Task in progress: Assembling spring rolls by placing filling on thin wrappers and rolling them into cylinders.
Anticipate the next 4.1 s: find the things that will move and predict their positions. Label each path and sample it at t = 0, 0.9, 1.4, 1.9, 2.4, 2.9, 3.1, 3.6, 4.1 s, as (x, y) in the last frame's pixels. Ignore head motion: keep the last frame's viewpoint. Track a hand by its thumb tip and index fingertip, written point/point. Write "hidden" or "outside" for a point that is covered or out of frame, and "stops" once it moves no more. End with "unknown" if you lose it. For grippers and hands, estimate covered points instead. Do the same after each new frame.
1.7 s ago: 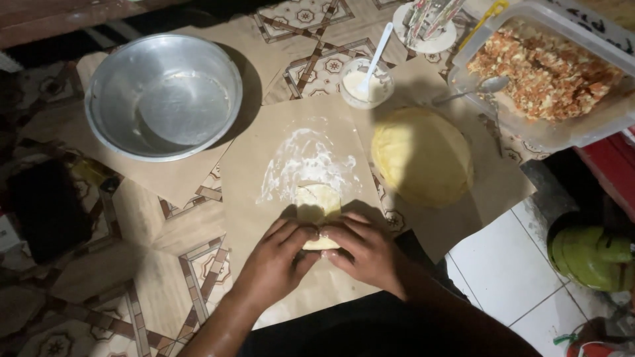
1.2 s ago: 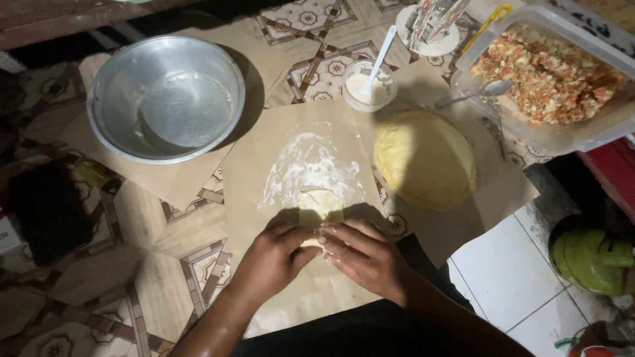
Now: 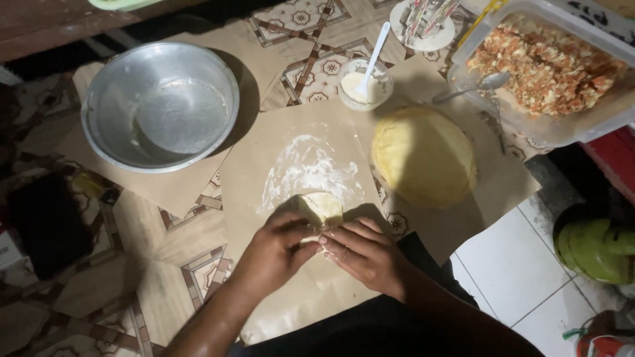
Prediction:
spring roll: (319, 220) (323, 218) (321, 217) (317, 212) (310, 204) (312, 189) (313, 187) (310, 206) (325, 194)
left hand: (323, 246)/(324, 231) (321, 231)/(320, 214) (319, 233)/(319, 215) (321, 221)/(322, 199) (310, 219)/(310, 186) (298, 210)/(286, 168) (298, 228)/(251, 163) (361, 245)/(282, 185) (272, 253)/(235, 202)
right hand: (326, 248)/(322, 239) (329, 228)/(324, 209) (334, 227)/(330, 217) (328, 222)/(323, 209) (319, 211)/(311, 194) (321, 194)/(312, 180) (313, 183)/(304, 163) (319, 206)/(304, 182) (340, 194)/(304, 182)

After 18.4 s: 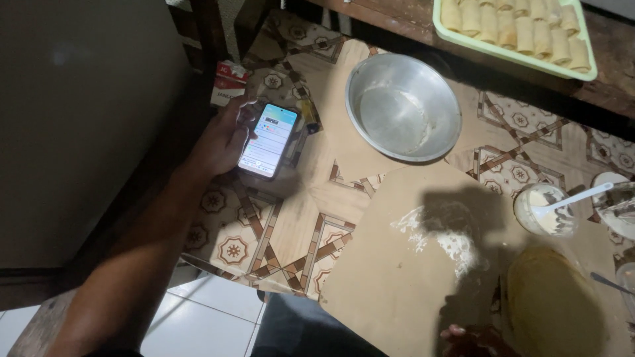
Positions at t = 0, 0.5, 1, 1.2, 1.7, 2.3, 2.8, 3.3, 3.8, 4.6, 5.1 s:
left hand: (241, 128)/(254, 99) (241, 126)/(254, 100) (237, 125)/(251, 96) (235, 126)/(249, 97) (237, 128)/(252, 100) (237, 130)/(252, 102) (239, 129)/(252, 101) (239, 129)/(254, 104) (240, 130)/(254, 104) (257, 135)/(267, 111) (312, 212)/(329, 206)

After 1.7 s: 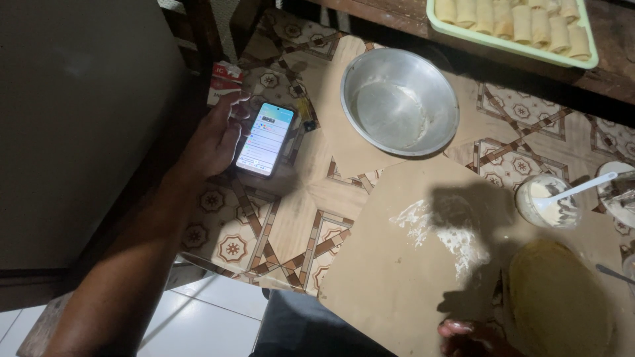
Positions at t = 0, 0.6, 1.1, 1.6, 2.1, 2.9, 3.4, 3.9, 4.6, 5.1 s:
left hand: (234, 126)/(247, 97) (234, 128)/(247, 99) (235, 127)/(248, 99) (236, 127)/(250, 101) (237, 128)/(250, 101) (254, 132)/(263, 108) (311, 208)/(328, 201) (431, 250)/(452, 244) (549, 320)/(539, 313) (545, 319)/(539, 315)
right hand: (453, 326)/(442, 335) (459, 326)/(446, 326) (470, 338)/(447, 328) (468, 351)/(443, 331) (461, 355)/(440, 332) (440, 340)/(430, 334) (454, 328)/(458, 306) (513, 355)/(512, 336) (547, 339)/(552, 334) (558, 334)/(555, 332)

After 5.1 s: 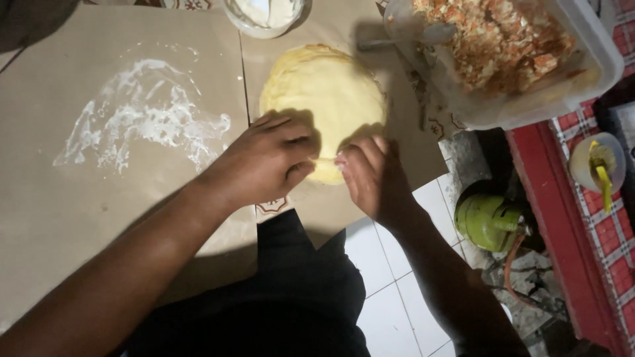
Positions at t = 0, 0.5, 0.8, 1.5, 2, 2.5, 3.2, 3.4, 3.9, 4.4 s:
thin round yellow wrapper: (323, 109) (323, 109) (320, 107) (331, 116) (329, 113) (332, 90) (362, 35) (397, 14) (336, 132) (148, 255)
left hand: (316, 158)/(311, 157) (332, 156)/(325, 156) (312, 164)/(312, 149) (312, 120)/(325, 103) (311, 114)/(311, 109) (319, 71)/(320, 61) outside outside (224, 107)/(212, 120) (58, 206)/(71, 211)
right hand: (338, 163)/(340, 160) (333, 180)/(346, 144) (350, 162)/(353, 154) (359, 127)/(358, 115) (358, 114)/(356, 103) (361, 59)/(355, 43) outside outside (458, 119)/(453, 74) (202, 194)/(184, 173)

